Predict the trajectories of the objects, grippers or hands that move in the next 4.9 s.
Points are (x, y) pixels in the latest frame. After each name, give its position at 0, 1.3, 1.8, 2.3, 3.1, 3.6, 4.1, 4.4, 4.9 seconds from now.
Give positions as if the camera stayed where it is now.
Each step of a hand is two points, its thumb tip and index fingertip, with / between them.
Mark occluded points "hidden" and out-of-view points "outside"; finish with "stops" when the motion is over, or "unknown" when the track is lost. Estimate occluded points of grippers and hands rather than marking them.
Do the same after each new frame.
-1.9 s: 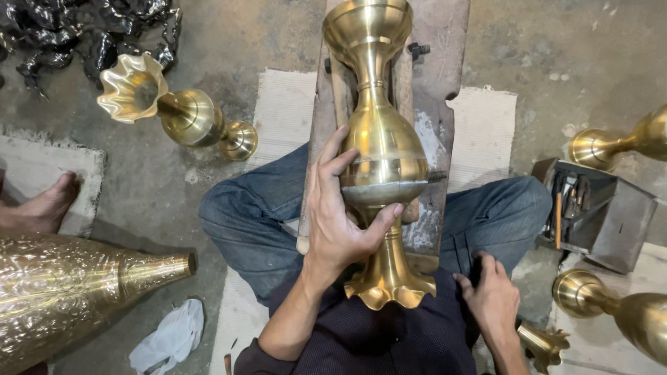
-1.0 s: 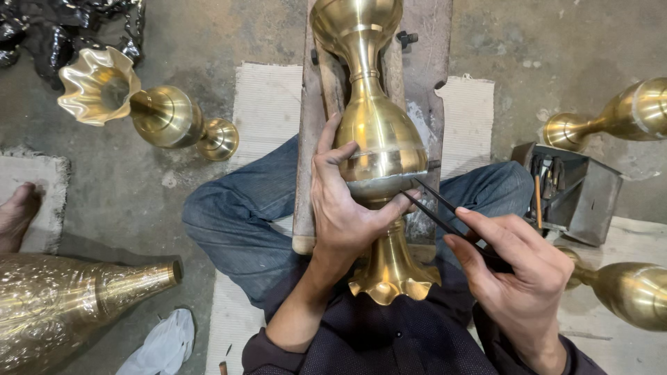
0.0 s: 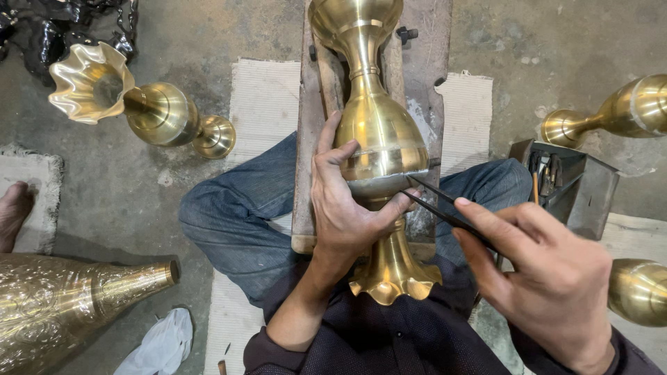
black metal divider compass: (453, 213) (448, 216) (447, 206) (446, 203) (456, 205) (454, 213) (464, 216) (467, 217) (454, 214)
right hand: (461, 234)/(466, 199) (451, 233)/(460, 203) (452, 230)/(448, 196) (458, 237)/(450, 197) (454, 225)/(460, 185) (455, 231)/(460, 197) (457, 232)/(473, 194) (455, 233)/(477, 194) (452, 229)/(463, 197)

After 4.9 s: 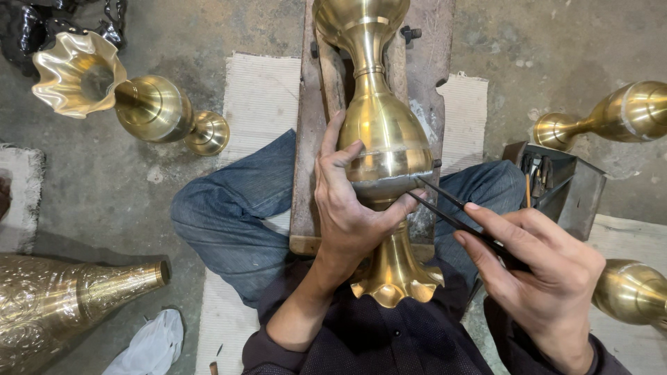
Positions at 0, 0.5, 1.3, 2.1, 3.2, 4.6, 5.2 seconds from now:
brass vase with ruffled rim: (385, 147) (384, 147) (383, 148) (384, 146) (385, 139) (379, 147) (358, 151)
black metal divider compass: (466, 219) (465, 220) (458, 212) (456, 208) (467, 193) (443, 189) (395, 183)
left hand: (422, 191)/(356, 145) (420, 193)/(355, 144) (416, 193)/(356, 146) (416, 190)/(358, 147) (421, 179)/(358, 134) (417, 195)/(351, 135) (395, 205)/(321, 129)
right hand: (463, 234)/(476, 201) (464, 235)/(476, 206) (465, 237)/(467, 203) (462, 240)/(461, 201) (472, 221)/(473, 179) (475, 228)/(457, 181) (458, 232)/(419, 174)

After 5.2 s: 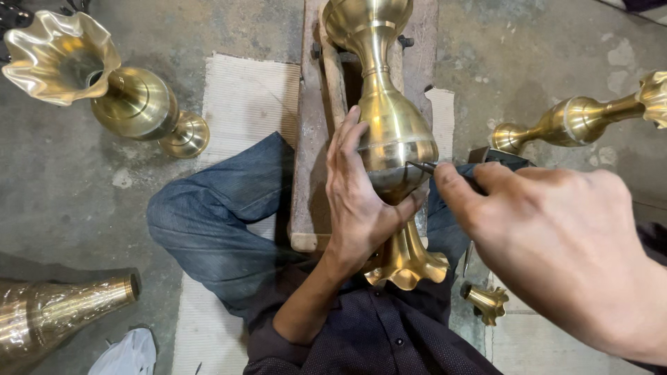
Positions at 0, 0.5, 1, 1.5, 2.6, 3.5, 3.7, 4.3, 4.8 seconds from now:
brass vase with ruffled rim: (392, 141) (395, 141) (402, 142) (413, 136) (425, 124) (414, 137) (414, 138) (404, 139) (427, 133)
black metal divider compass: (430, 169) (429, 169) (437, 171) (462, 170) hidden (538, 199) (531, 208) (512, 204) (502, 195)
left hand: (422, 192)/(362, 118) (427, 188)/(367, 120) (427, 188)/(371, 120) (431, 189)/(386, 116) (440, 177)/(403, 105) (435, 228)/(353, 148) (435, 222)/(356, 147) (437, 211)/(351, 157) (442, 182)/(409, 113)
right hand: (493, 208)/(453, 160) (479, 216)/(448, 171) (500, 198)/(456, 172) (508, 172)/(478, 156) (514, 158)/(506, 135) (527, 216)/(536, 178) (521, 222)/(533, 190) (510, 215)/(521, 184) (496, 210)/(512, 181)

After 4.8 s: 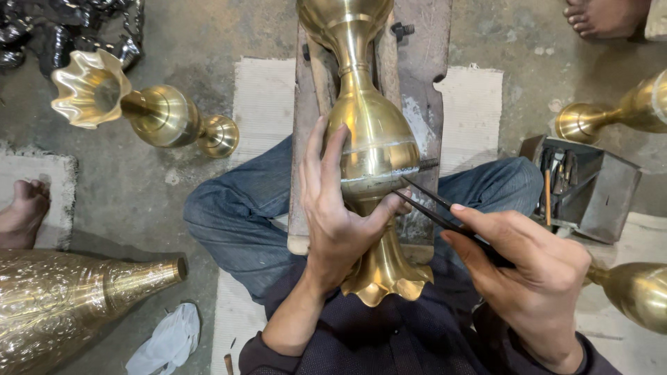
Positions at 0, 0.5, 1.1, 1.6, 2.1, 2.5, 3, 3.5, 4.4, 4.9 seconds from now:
black metal divider compass: (451, 218) (447, 216) (435, 206) (430, 201) (430, 200) (436, 207) (438, 211) (445, 211) (441, 207) (439, 201)
right hand: (447, 233)/(459, 202) (446, 232)/(457, 202) (442, 229)/(439, 196) (440, 231)/(439, 196) (444, 233)/(443, 196) (446, 235)/(445, 192) (446, 229)/(447, 197) (451, 230)/(455, 198) (450, 230)/(453, 195) (450, 225)/(449, 193)

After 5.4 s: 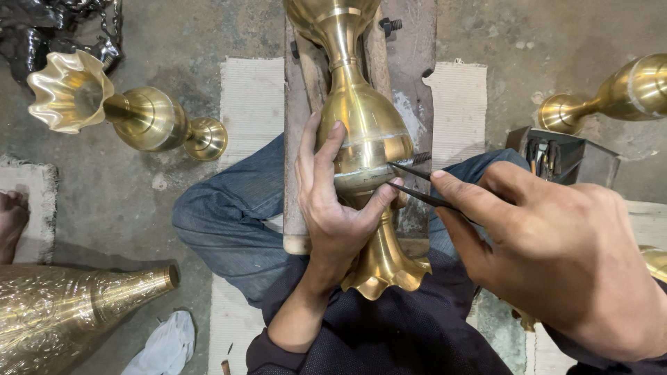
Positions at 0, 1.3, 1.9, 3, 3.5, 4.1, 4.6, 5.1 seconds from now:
black metal divider compass: (436, 192) (451, 209) (452, 207) (446, 195) (442, 192) (432, 201) (432, 201) (432, 192)
right hand: (444, 216)/(439, 180) (453, 218)/(467, 195) (442, 214)/(458, 190) (444, 215)/(449, 184) (461, 209)/(461, 183) (442, 221)/(441, 190) (440, 219)/(442, 190) (443, 218)/(430, 180)

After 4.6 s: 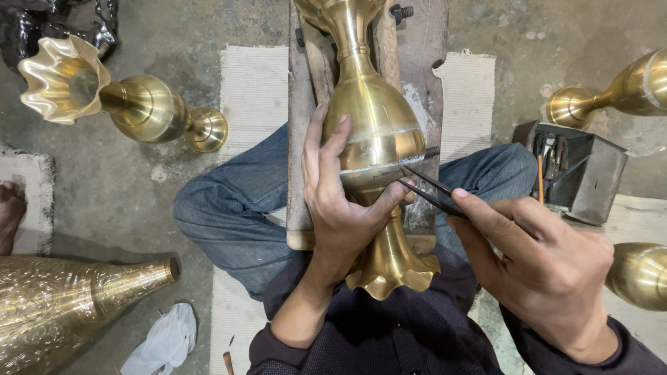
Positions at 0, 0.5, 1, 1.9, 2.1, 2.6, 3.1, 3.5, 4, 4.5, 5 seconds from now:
brass vase with ruffled rim: (373, 132) (374, 133) (374, 130) (373, 127) (373, 127) (371, 127) (352, 139) (335, 142) (333, 140) (341, 144) (362, 134)
black metal divider compass: (448, 202) (449, 193) (446, 188) (457, 169) (455, 169) (451, 169) (398, 174) (376, 172) (364, 171) (380, 177) (424, 169)
left hand: (409, 183)/(347, 123) (409, 182)/(350, 120) (407, 181)/(350, 117) (415, 162)/(347, 117) (414, 163)/(348, 117) (412, 162)/(346, 116) (400, 203)/(284, 127) (375, 205)/(282, 129) (372, 200)/(278, 129) (380, 204)/(286, 130) (389, 199)/(302, 118)
right hand: (455, 220)/(460, 191) (460, 220)/(447, 180) (475, 210)/(450, 173) (463, 200)/(469, 153) (463, 203)/(465, 154) (465, 203)/(459, 152) (489, 230)/(428, 164) (450, 219)/(410, 162) (410, 205)/(395, 157) (449, 224)/(400, 170) (481, 179)/(438, 152)

